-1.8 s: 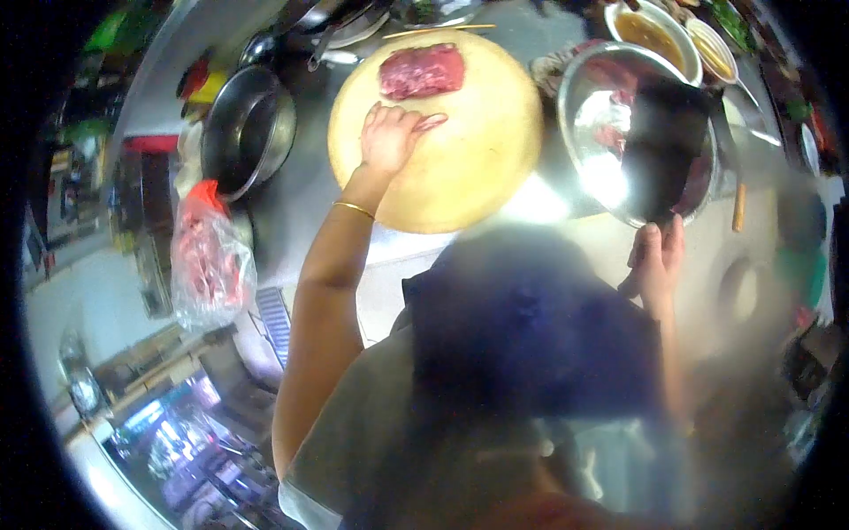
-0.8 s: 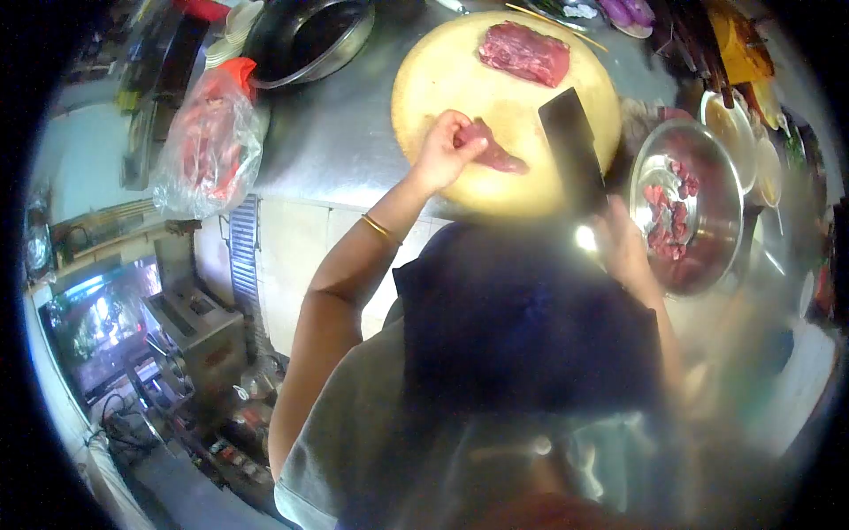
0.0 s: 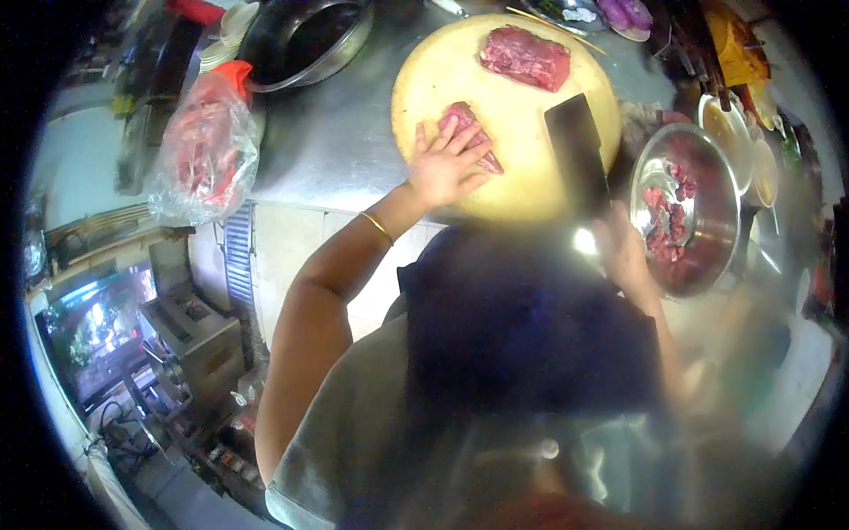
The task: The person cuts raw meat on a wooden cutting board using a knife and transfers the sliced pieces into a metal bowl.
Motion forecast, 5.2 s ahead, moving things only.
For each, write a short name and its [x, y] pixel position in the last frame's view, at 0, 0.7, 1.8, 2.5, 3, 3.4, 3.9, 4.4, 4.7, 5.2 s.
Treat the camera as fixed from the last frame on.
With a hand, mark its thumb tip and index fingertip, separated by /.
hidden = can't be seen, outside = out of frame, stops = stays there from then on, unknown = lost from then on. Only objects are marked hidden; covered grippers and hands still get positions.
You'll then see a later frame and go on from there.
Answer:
cleaver with dark blade: [578, 154] [494, 138] [469, 137] [583, 129] [590, 141] [592, 139] [588, 140] [529, 138] [509, 143] [462, 99]
tapered slice of raw meat: [471, 136] [464, 137] [467, 128] [514, 146] [534, 142] [505, 102] stops
thin strip of raw meat: hidden hidden hidden [475, 164] [470, 158] [470, 159] [488, 128] [466, 143] [473, 143] [476, 140]
left hand: [483, 180]/[490, 144] [471, 186]/[480, 167] [470, 179]/[475, 165] [467, 154]/[469, 146] [512, 142]/[529, 133] [467, 154]/[477, 140] [487, 146]/[481, 123] [449, 169]/[445, 150] [480, 146]/[475, 134] [479, 144]/[478, 132]
right hand: [597, 221]/[607, 209] [538, 214]/[546, 193] [515, 200]/[521, 188] [593, 203]/[596, 191] [595, 208]/[609, 198] [596, 207]/[609, 199] [596, 209]/[605, 199] [565, 205]/[577, 191] [553, 210]/[564, 195] [511, 152]/[515, 139]

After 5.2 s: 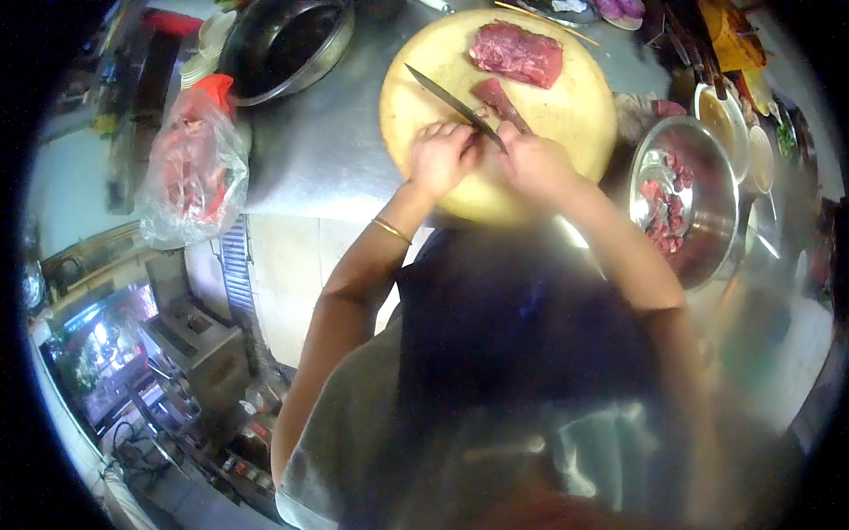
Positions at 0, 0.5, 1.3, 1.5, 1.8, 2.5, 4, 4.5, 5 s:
cleaver with dark blade: [454, 103] [450, 107] [443, 113] [442, 115] [455, 125] [490, 154] [480, 169] [579, 153] [507, 162]
tapered slice of raw meat: [500, 103] [500, 103] [500, 103] [500, 103] [500, 103] [500, 103] [500, 103] [515, 119] [424, 77]
thin strip of raw meat: [470, 143] hidden hidden hidden hidden [447, 160] [437, 169] hidden hidden
left hand: [472, 147]/[471, 135] [466, 150]/[463, 139] [459, 154]/[457, 146] [460, 158]/[455, 149] [455, 165]/[449, 158] [450, 169]/[446, 158] [444, 174]/[441, 170] [510, 113]/[524, 101] [416, 57]/[424, 62]
right hand: [507, 156]/[510, 142] [538, 211]/[544, 198] [523, 208]/[530, 190] [493, 177]/[500, 159] [533, 205]/[541, 187] [537, 210]/[542, 190] [532, 220]/[535, 200] [602, 237]/[611, 220] [548, 217]/[549, 200]

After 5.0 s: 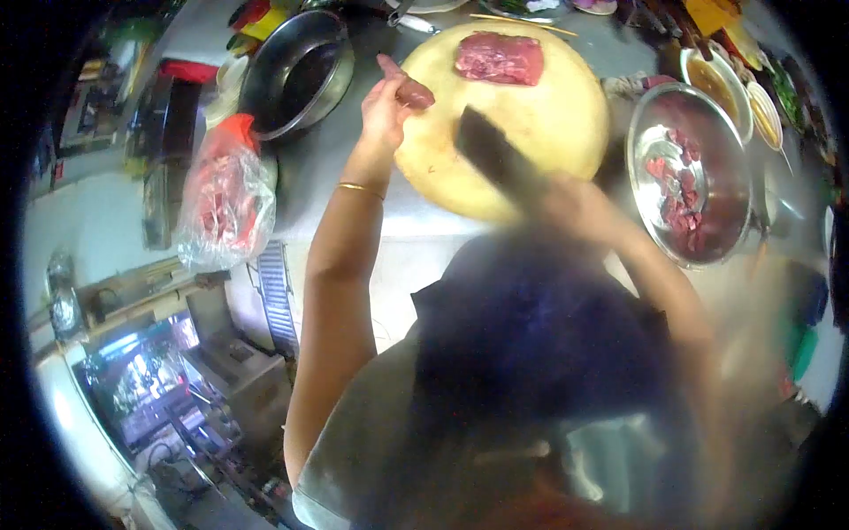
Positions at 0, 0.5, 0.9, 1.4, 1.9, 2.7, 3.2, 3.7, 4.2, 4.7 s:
cleaver with dark blade: [499, 156] [524, 118] [520, 124] [446, 142] [434, 140] [520, 99] [511, 128] [485, 139] hidden hidden
tapered slice of raw meat: [413, 93] [448, 147] [445, 146] [441, 146] [437, 143] hidden hidden hidden hidden [500, 106]
left hand: [404, 76]/[413, 80] [471, 186]/[455, 147] [445, 164]/[417, 133] [453, 175]/[452, 156] [449, 174]/[453, 156] [459, 163]/[462, 148] [468, 147]/[457, 134] [468, 138]/[463, 130] [461, 147]/[455, 137] [459, 149]/[453, 140]
right hand: [546, 203]/[546, 187] [563, 178]/[568, 156] [563, 184]/[564, 159] [514, 176]/[511, 158] [504, 170]/[504, 154] [560, 152]/[563, 130] [560, 188]/[564, 166] [548, 190]/[551, 173] [548, 187]/[550, 167] [517, 169]/[522, 155]

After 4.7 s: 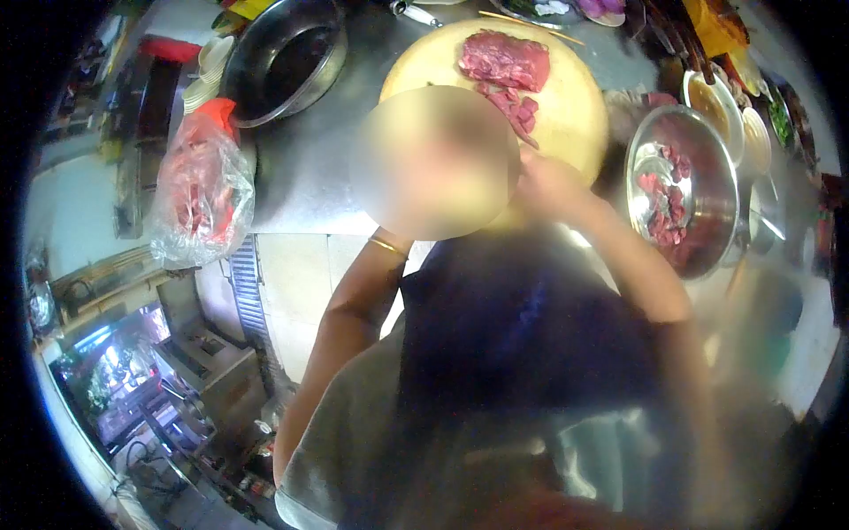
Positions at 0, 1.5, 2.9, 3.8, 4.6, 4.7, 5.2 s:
cleaver with dark blade: hidden [516, 153] [591, 169] hidden [590, 160] [597, 161] [544, 163]
tapered slice of raw meat: [505, 111] hidden hidden hidden hidden hidden [469, 126]
thin strip of raw meat: hidden hidden hidden hidden [436, 157] [435, 134] hidden
left hand: [458, 152]/[453, 142] [444, 164]/[444, 155] [464, 127]/[471, 103] [594, 172]/[587, 195] [435, 159]/[428, 147] [433, 139]/[427, 133] [471, 145]/[476, 114]
right hand: [517, 178]/[523, 164] [558, 217]/[564, 199] [594, 239]/[601, 221] [577, 224]/[586, 209] [583, 233]/[596, 227] [587, 237]/[600, 227] [577, 230]/[579, 215]

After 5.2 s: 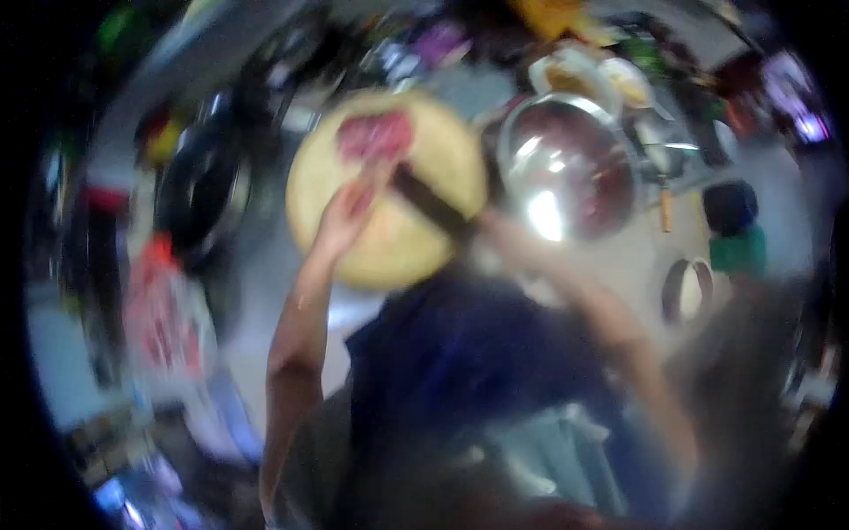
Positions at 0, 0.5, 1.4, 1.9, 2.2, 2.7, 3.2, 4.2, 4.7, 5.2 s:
cleaver with dark blade: [428, 200] [402, 212] [377, 227] [384, 210] [414, 192] [417, 194] [388, 204] [336, 222] [401, 189] [401, 204]
tapered slice of raw meat: [361, 195] [353, 228] [353, 232] [350, 237] [362, 222] [367, 232] hidden hidden [364, 226] [371, 223]
left hand: [368, 210]/[364, 182] [357, 239]/[347, 222] [357, 234]/[349, 228] [354, 239]/[343, 234] [363, 231]/[356, 214] [372, 254]/[363, 229] [375, 249]/[367, 225] [365, 241]/[369, 223] [364, 232]/[355, 220] [371, 230]/[366, 217]
right hand: [478, 243]/[477, 230] [457, 254]/[457, 234] [441, 265]/[440, 246] [441, 234]/[442, 215] [465, 230]/[468, 215] [468, 238]/[471, 220] [451, 235]/[443, 214] [386, 220]/[379, 207] [457, 214]/[455, 195] [463, 233]/[462, 214]

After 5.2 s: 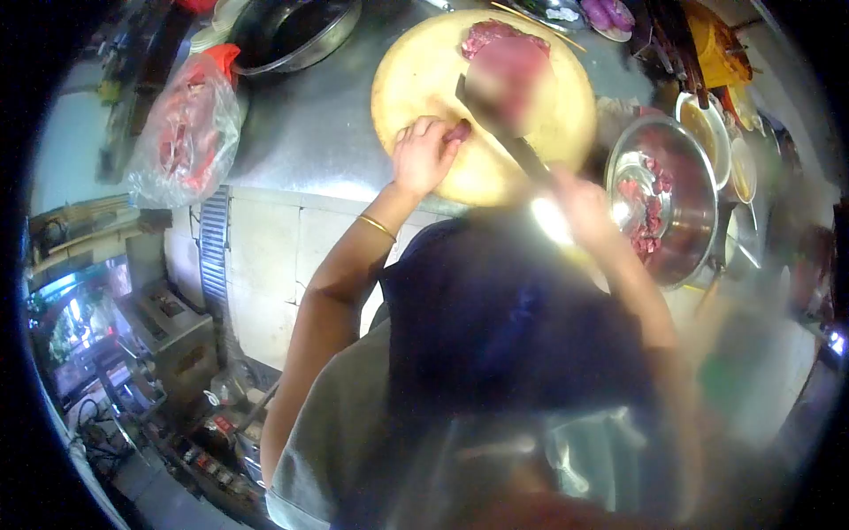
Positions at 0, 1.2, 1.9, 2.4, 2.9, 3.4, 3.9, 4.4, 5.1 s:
cleaver with dark blade: [501, 130] [486, 134] [469, 130] [574, 143] [510, 159] [489, 145] [447, 118] [475, 157] [501, 125]
short piece of raw meat: hidden hidden hidden [507, 125] [418, 111] [446, 141] [439, 148] [438, 149] hidden
left hand: [453, 140]/[456, 125] [449, 147]/[447, 138] [449, 148]/[442, 140] [506, 147]/[514, 137] [415, 104]/[412, 103] [443, 152]/[439, 138] [442, 152]/[442, 146] [441, 152]/[436, 146] [444, 142]/[449, 131]
right hand: [546, 193]/[555, 175] [530, 199]/[540, 181] [507, 181]/[513, 159] [575, 210]/[588, 197] [557, 227]/[558, 205] [537, 216]/[541, 191] [486, 173]/[496, 160] [523, 227]/[529, 205] [527, 181]/[531, 169]

